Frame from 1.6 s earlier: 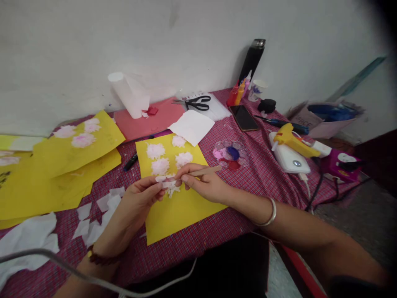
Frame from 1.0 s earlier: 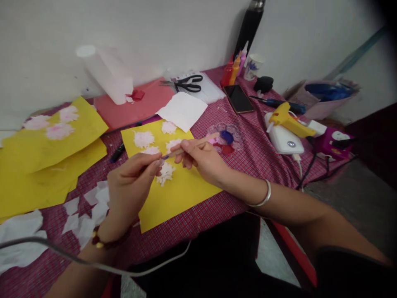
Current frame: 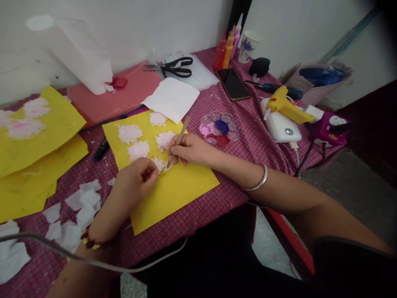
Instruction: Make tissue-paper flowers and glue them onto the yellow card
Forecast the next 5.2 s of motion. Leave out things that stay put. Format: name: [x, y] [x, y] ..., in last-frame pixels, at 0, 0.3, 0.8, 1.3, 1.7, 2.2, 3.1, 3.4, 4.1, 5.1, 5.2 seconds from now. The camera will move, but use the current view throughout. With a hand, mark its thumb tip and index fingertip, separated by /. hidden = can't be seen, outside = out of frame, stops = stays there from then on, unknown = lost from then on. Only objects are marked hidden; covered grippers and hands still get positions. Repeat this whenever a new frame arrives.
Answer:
wooden craft stick with purple tip: [179, 141] [178, 144] [178, 146] [178, 150] [180, 144] [182, 141] [178, 162] [176, 162] [182, 148] [182, 138] [182, 138]
small white tissue piece: [166, 167] [165, 168] [163, 169] [160, 174] [160, 173] hidden hidden hidden hidden hidden hidden
small white tissue piece: hidden hidden hidden hidden hidden hidden [138, 174] [135, 179] [136, 163] [171, 165] [173, 165]
left hand: [155, 173]/[155, 177] [154, 174]/[153, 177] [155, 173]/[152, 177] [156, 173]/[152, 176] [157, 173]/[152, 176] [68, 206]/[70, 201] [142, 181]/[143, 186] [134, 187]/[139, 186] [140, 161]/[141, 162] [159, 177]/[168, 171] [161, 178]/[169, 172]
right hand: [171, 150]/[170, 155] [170, 152]/[168, 156] [168, 154]/[169, 158] [165, 158]/[166, 164] [170, 151]/[170, 155] [173, 145]/[171, 150] [161, 172]/[153, 173] [160, 171]/[154, 171] [165, 155]/[159, 152] [171, 148]/[173, 150] [172, 148]/[174, 150]

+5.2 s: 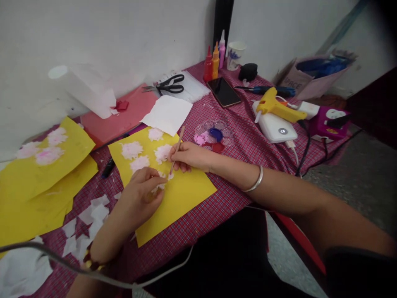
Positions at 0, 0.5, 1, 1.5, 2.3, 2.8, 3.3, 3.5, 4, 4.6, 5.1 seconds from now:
wooden craft stick with purple tip: [177, 150] [175, 155] [173, 161] [179, 152] [176, 153] [174, 158] [171, 163] [170, 163] [167, 158] [175, 146] [174, 155]
small white tissue piece: [171, 175] [166, 180] [158, 180] hidden hidden hidden hidden hidden hidden hidden hidden
small white tissue piece: hidden hidden hidden hidden hidden [96, 187] [140, 175] [140, 175] [138, 177] [153, 168] [167, 180]
left hand: [161, 189]/[168, 183] [154, 182]/[156, 185] [155, 181]/[155, 184] [70, 201]/[70, 201] [96, 198]/[100, 196] [102, 186]/[94, 192] [142, 179]/[138, 177] [144, 179]/[140, 178] [138, 175]/[138, 171] [152, 170]/[149, 178] [159, 187]/[161, 191]
right hand: [169, 160]/[170, 161] [168, 166]/[169, 167] [165, 172]/[165, 172] [169, 160]/[170, 161] [167, 162]/[166, 164] [161, 164]/[160, 165] [158, 171]/[154, 170] [158, 171]/[154, 170] [159, 156]/[154, 163] [165, 148]/[166, 151] [168, 150]/[168, 159]

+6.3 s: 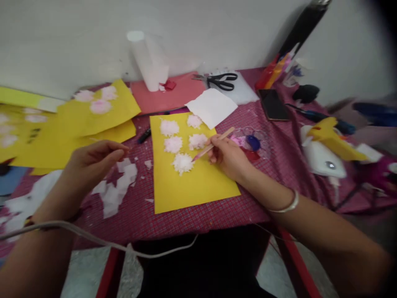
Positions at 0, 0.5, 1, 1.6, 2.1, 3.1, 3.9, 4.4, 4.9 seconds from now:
wooden craft stick with purple tip: [213, 144] [212, 144] [211, 143] [206, 150] [210, 145] [211, 142] [205, 155] [216, 142] [210, 147]
small white tissue piece: hidden [128, 171] [137, 158] [174, 161] [174, 155] [193, 160] [187, 167] hidden hidden
left hand: [126, 153]/[129, 155] [130, 169]/[129, 166] [144, 159]/[137, 162] [176, 156]/[174, 161] [171, 146]/[173, 152] [190, 173]/[192, 164] [187, 163]/[184, 165] [178, 150]/[180, 160] unknown
right hand: [210, 136]/[208, 143] [207, 139]/[204, 146] [206, 140]/[199, 144] [201, 151]/[192, 153] [207, 142]/[198, 144] [209, 136]/[208, 144] [199, 157]/[197, 163] [211, 140]/[208, 146] [207, 143]/[205, 147]

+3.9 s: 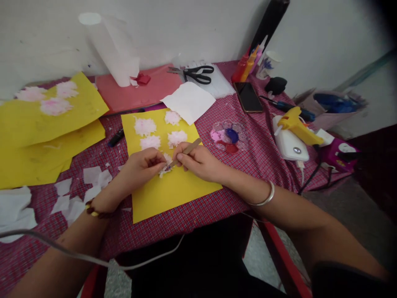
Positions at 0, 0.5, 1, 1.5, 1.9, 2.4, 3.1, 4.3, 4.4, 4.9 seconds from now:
wooden craft stick with purple tip: [184, 154] [195, 139] [189, 144] [190, 142] [189, 142] [189, 141] [197, 138] [189, 146] [188, 147] [186, 150]
small white tissue piece: hidden hidden hidden [139, 155] [155, 153] [154, 155] [175, 152] [174, 167] [172, 168] [167, 169]
left hand: [167, 164]/[165, 166] [154, 151]/[159, 162] unknown
right hand: [178, 156]/[176, 163] [189, 138]/[187, 143] [186, 140]/[184, 145] [185, 139]/[183, 143] [184, 139]/[180, 143] [185, 138]/[182, 142] [192, 128]/[186, 134] [177, 150]/[180, 154] stops

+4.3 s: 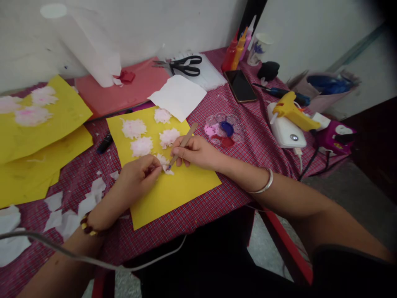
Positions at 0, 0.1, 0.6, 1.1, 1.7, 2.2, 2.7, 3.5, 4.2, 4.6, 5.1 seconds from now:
wooden craft stick with purple tip: [182, 145] [181, 147] [180, 150] [184, 144] [183, 143] [178, 151] [179, 152] [181, 145] [185, 135] [185, 139] [186, 143]
small white tissue piece: hidden hidden hidden hidden [94, 190] [133, 170] [139, 172] [138, 160] [159, 153] [174, 158] [169, 167]
left hand: [160, 169]/[159, 173] [160, 168]/[159, 173] [155, 162]/[156, 166] [57, 178]/[54, 195] [100, 190]/[91, 192] [142, 171]/[136, 172] [151, 173]/[145, 169] [143, 156]/[140, 162] [158, 158]/[160, 158] [163, 180]/[167, 168] [160, 174]/[159, 175]
right hand: [170, 151]/[174, 155] [169, 153]/[173, 157] [169, 151]/[173, 158] [175, 138]/[176, 147] [173, 141]/[174, 151] [168, 154]/[161, 156] [167, 156]/[161, 158] [174, 145]/[167, 146] [177, 138]/[172, 137] [177, 138]/[177, 145] [171, 153]/[175, 156]

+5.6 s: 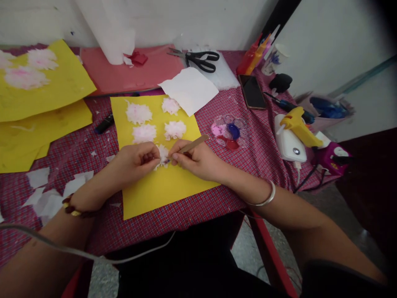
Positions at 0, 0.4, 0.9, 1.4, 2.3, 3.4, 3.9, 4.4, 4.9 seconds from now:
wooden craft stick with purple tip: [187, 147] [194, 134] [198, 129] [195, 134] [191, 140] [193, 134] stops
small white tissue piece: hidden hidden hidden hidden [98, 133] [148, 145] [170, 149] [179, 156] [165, 157]
left hand: [160, 163]/[158, 165] [159, 149]/[159, 153] [8, 171]/[12, 175] [63, 190]/[65, 188] [95, 136]/[94, 136] [148, 142]/[140, 135] [168, 153]/[168, 154] [165, 166]/[166, 148] [160, 156]/[159, 160]
right hand: [172, 156]/[171, 161] [179, 138]/[178, 142] [192, 123]/[186, 131] [186, 129]/[181, 138] [180, 137]/[171, 145] [187, 130]/[175, 135] [187, 123]/[179, 138] [185, 125]/[183, 140] [177, 137]/[177, 146]

